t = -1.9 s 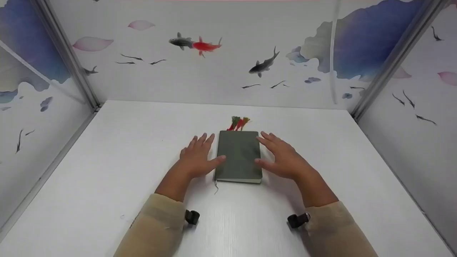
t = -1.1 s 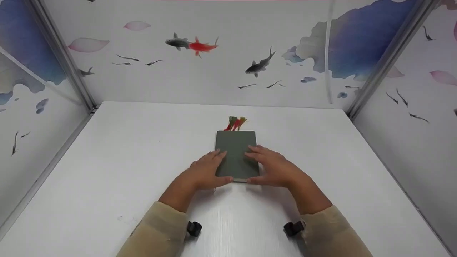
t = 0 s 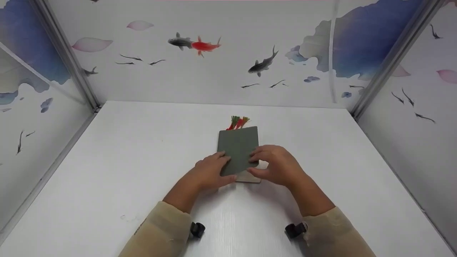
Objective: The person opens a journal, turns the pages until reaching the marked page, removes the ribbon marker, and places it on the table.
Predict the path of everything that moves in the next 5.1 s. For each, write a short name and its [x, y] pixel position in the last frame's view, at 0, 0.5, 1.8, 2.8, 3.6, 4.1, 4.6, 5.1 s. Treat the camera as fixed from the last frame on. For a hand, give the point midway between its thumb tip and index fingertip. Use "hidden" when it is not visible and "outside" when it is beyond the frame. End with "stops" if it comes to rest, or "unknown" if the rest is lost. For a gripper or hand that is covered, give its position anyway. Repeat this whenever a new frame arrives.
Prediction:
green hardcover journal: [239, 155] [238, 154] [235, 155] [223, 153] [218, 154] stops
left hand: [237, 167] [241, 161] [228, 142] [210, 146] [215, 160] stops
right hand: [251, 167] [248, 157] [251, 169] [251, 171] unknown

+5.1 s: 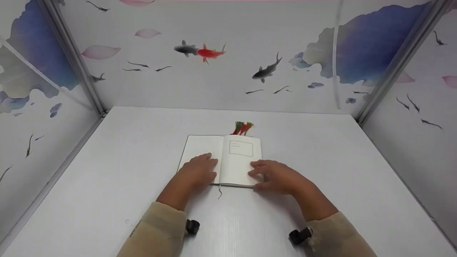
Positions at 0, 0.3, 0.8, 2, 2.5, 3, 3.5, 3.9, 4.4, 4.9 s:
right hand: [255, 181] [256, 181] [258, 182] [257, 169] [255, 164] [259, 158] [257, 163] [255, 165] [254, 174] [255, 176]

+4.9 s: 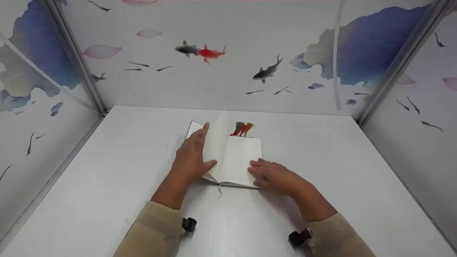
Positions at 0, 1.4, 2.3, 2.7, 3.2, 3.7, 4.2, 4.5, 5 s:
left hand: [216, 143] [213, 155] [219, 165] [220, 168] unknown

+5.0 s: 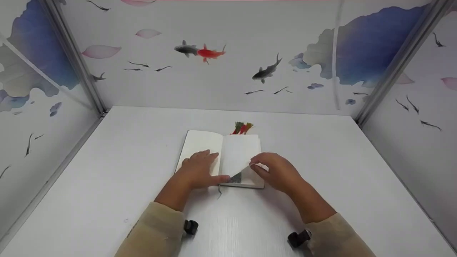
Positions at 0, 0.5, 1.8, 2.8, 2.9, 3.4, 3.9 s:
pale green bookmark with red tassel: [236, 176] [236, 176] [236, 176] [236, 176] [236, 176] [236, 176] [230, 156]
left hand: [227, 166] [228, 167] [219, 145] [211, 154] [210, 152] [208, 154] [218, 166]
right hand: [254, 168] [252, 164] [251, 159] unknown

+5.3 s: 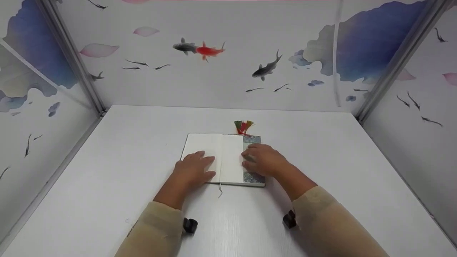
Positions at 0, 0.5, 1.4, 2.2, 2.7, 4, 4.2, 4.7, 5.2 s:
pale green bookmark with red tassel: [253, 159] [255, 159] [255, 156] [280, 152] [280, 157] stops
right hand: [245, 160] [249, 158] [268, 148] [292, 147] [291, 150] [268, 151] [261, 155] [253, 161] [248, 171]

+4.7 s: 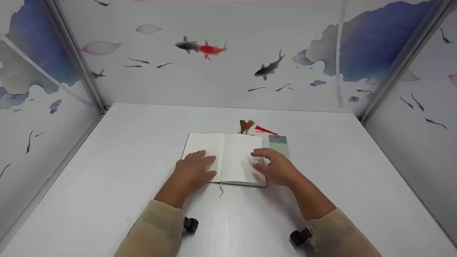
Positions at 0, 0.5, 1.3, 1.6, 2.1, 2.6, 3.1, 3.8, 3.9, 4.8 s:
right hand: [255, 161] [250, 170] [253, 176] [253, 180] [256, 181] [257, 178] [257, 170] [253, 161] [254, 159] [254, 155]

